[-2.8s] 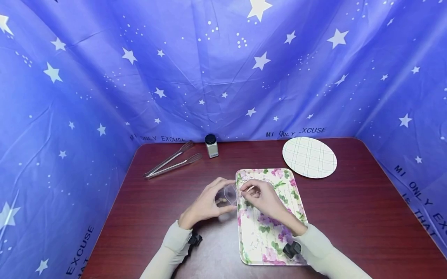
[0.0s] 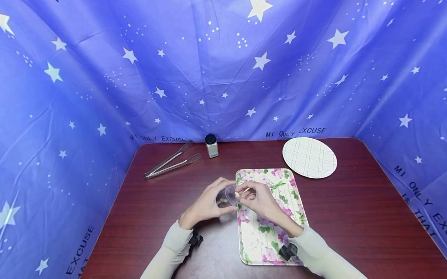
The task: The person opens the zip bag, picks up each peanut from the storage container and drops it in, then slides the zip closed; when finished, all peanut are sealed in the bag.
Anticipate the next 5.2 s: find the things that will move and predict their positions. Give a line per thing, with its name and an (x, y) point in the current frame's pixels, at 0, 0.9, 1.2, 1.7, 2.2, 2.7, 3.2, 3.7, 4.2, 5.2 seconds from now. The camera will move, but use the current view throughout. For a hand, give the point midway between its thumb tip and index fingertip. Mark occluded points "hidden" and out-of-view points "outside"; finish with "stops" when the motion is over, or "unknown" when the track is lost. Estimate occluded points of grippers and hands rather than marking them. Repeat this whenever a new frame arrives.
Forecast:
peanut in shell: (252, 190) (252, 190) (252, 190) (252, 190) (251, 189) (252, 192) (248, 194) (239, 190) (235, 197) hidden
right hand: (240, 197) (245, 194) (256, 190) (259, 190) (254, 193) (256, 194) (251, 194) (242, 193) (237, 197) (250, 195)

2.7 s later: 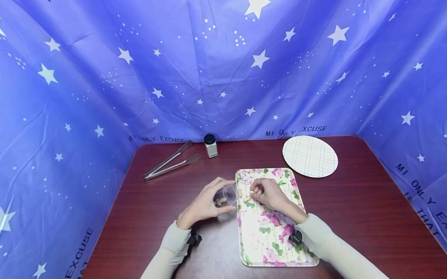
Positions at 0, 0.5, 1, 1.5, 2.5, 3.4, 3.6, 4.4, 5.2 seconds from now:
peanut in shell: (252, 192) (248, 194) (239, 191) (235, 198) hidden hidden hidden hidden hidden
peanut in shell: (247, 198) (247, 198) (247, 198) (247, 198) (247, 198) (244, 200) (246, 199) (235, 193) hidden
right hand: (256, 194) (251, 195) (242, 194) (236, 198) (250, 195) (248, 201) (251, 201) (240, 195) (245, 189)

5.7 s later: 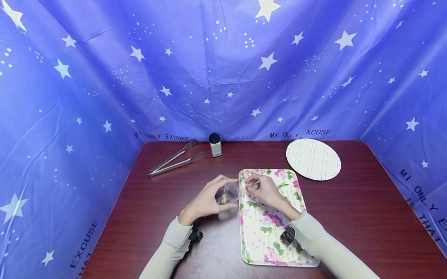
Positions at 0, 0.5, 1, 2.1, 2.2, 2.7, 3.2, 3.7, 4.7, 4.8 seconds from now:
clear plastic zip bag: (226, 196) (226, 196) (226, 196) (227, 196) (227, 196) (227, 195) (227, 195) (227, 196) (221, 205) (221, 205)
left hand: (239, 195) (239, 195) (239, 195) (240, 195) (240, 195) (239, 193) (242, 195) (240, 194) (222, 190) (222, 186)
right hand: (250, 187) (245, 193) (246, 193) (242, 191) (241, 190) (243, 188) (236, 193) (238, 194) (231, 188) (230, 188)

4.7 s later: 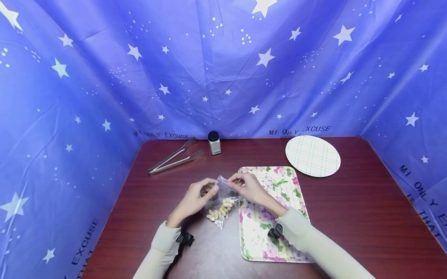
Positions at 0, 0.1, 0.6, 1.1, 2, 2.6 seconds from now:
left hand: (221, 188) (221, 183) (220, 181) (219, 181) (213, 181) (211, 181)
right hand: (230, 185) (229, 185) (225, 184) (221, 184) (228, 188) (233, 190)

